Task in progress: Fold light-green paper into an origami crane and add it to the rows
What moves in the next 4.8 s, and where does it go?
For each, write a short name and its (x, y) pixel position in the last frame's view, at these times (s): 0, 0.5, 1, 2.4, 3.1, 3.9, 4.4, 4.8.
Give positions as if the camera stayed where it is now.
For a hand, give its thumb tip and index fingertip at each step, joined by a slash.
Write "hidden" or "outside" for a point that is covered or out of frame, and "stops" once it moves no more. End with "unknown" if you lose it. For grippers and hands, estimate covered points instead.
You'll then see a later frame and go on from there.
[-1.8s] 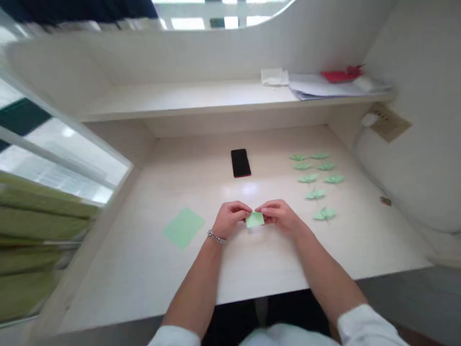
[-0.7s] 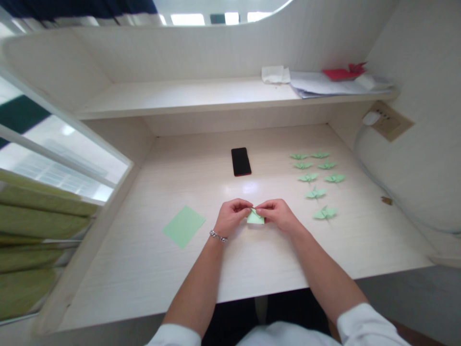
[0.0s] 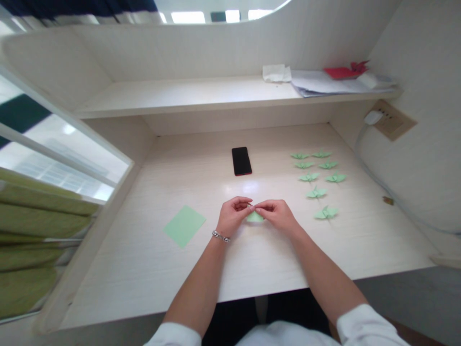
left hand: (254, 209)/(252, 202) (250, 205)/(250, 200) (251, 207)/(250, 199) (254, 208)/(249, 200) (251, 203)/(249, 197) (251, 206)/(243, 199) (250, 204)/(243, 198) (255, 208)/(248, 200)

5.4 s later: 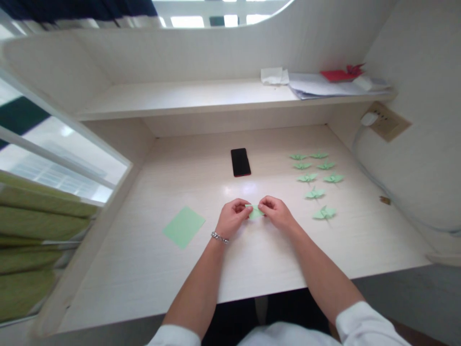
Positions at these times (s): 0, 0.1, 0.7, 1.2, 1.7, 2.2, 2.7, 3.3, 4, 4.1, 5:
light-green partly folded origami paper: (255, 212) (256, 218) (270, 207) (249, 202) (253, 210) (255, 214) (255, 214) (255, 217) (253, 212) stops
left hand: (254, 210)/(252, 207) (254, 214)/(254, 216) (245, 214)/(246, 217) (254, 207)/(251, 208) (258, 212)/(256, 209) (256, 213)/(254, 211) (256, 214)/(254, 215) (258, 215)/(256, 216) (251, 207)/(255, 202) (253, 207)/(255, 204) (255, 211)/(253, 201)
right hand: (258, 207)/(259, 210) (260, 212)/(259, 214) (272, 202)/(273, 205) (256, 207)/(256, 207) (259, 208)/(260, 207) (261, 210)/(260, 207) (263, 210)/(259, 207) (258, 211)/(257, 211) stops

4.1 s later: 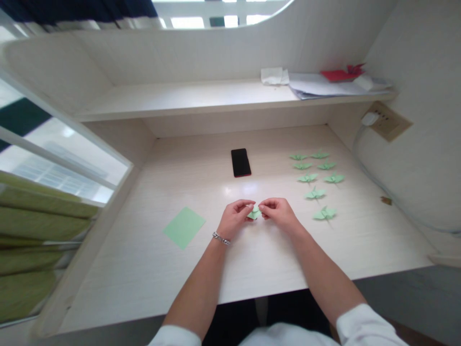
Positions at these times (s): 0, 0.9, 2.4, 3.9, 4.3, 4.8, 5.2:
light-green partly folded origami paper: (254, 212) (254, 214) (254, 209) (261, 220) (266, 213) (259, 213) (259, 207)
left hand: (253, 207)/(255, 204) (255, 211)/(253, 202) (255, 208)/(254, 210) (255, 219)/(258, 221) (250, 213)/(253, 215) (259, 210)/(259, 213) (259, 211)/(258, 203)
right hand: (259, 208)/(258, 208) (257, 210)/(256, 209) (262, 205)/(261, 200) (266, 212)/(264, 215) (273, 207)/(272, 211) (263, 203)/(264, 207) (260, 203)/(260, 198)

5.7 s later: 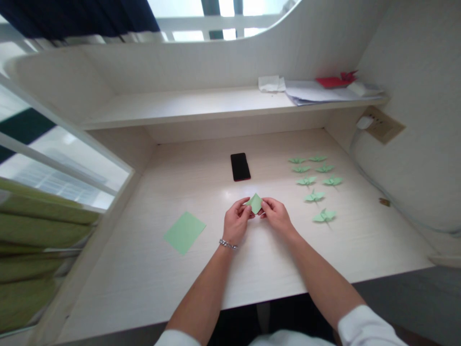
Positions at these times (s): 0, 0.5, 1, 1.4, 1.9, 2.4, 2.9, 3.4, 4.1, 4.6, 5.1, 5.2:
light-green partly folded origami paper: (256, 204) (254, 208) (256, 208) (256, 210) (256, 212) (256, 213) (257, 212) (255, 213) (253, 207) (250, 207) stops
left hand: (253, 208)/(250, 200) (251, 206)/(251, 208) (251, 206)/(250, 206) (251, 206)/(251, 207) (251, 206)/(251, 209) (252, 209)/(252, 210) (253, 211)/(253, 207) (252, 210)/(251, 205) (248, 206)/(247, 202) (252, 210)/(249, 201) stops
right hand: (261, 203)/(257, 202) (258, 207)/(258, 209) (260, 204)/(258, 206) (259, 208)/(257, 208) (259, 208)/(257, 211) (258, 210)/(257, 213) (258, 207)/(257, 209) (260, 211)/(255, 210) (258, 210)/(257, 209) (260, 213)/(250, 210) (258, 212)/(247, 206) (258, 212)/(248, 202)

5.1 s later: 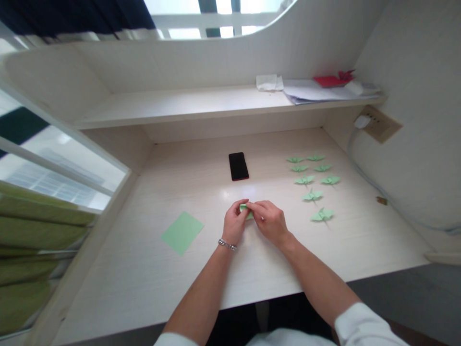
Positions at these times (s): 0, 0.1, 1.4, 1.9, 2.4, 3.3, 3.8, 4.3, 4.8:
right hand: (256, 212)/(246, 206) (256, 212)/(247, 201) (253, 214)/(247, 207) (253, 213)/(247, 208) (255, 212)/(250, 204) (255, 211)/(251, 207) (254, 212)/(252, 212) (255, 209)/(255, 207) (255, 203)/(252, 203)

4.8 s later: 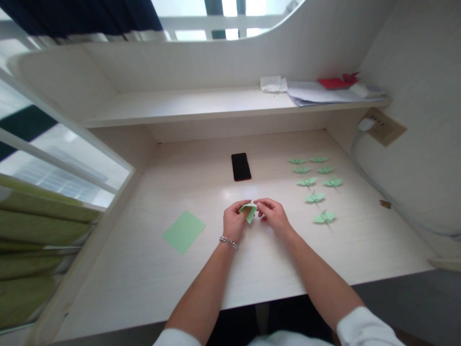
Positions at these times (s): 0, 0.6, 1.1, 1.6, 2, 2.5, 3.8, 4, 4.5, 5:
right hand: (258, 204)/(254, 203) (256, 210)/(253, 206) (256, 209)/(257, 210) (257, 206)/(256, 208) (257, 208)/(256, 207) (258, 212)/(257, 208) (260, 213)/(256, 211) (257, 212)/(255, 211) stops

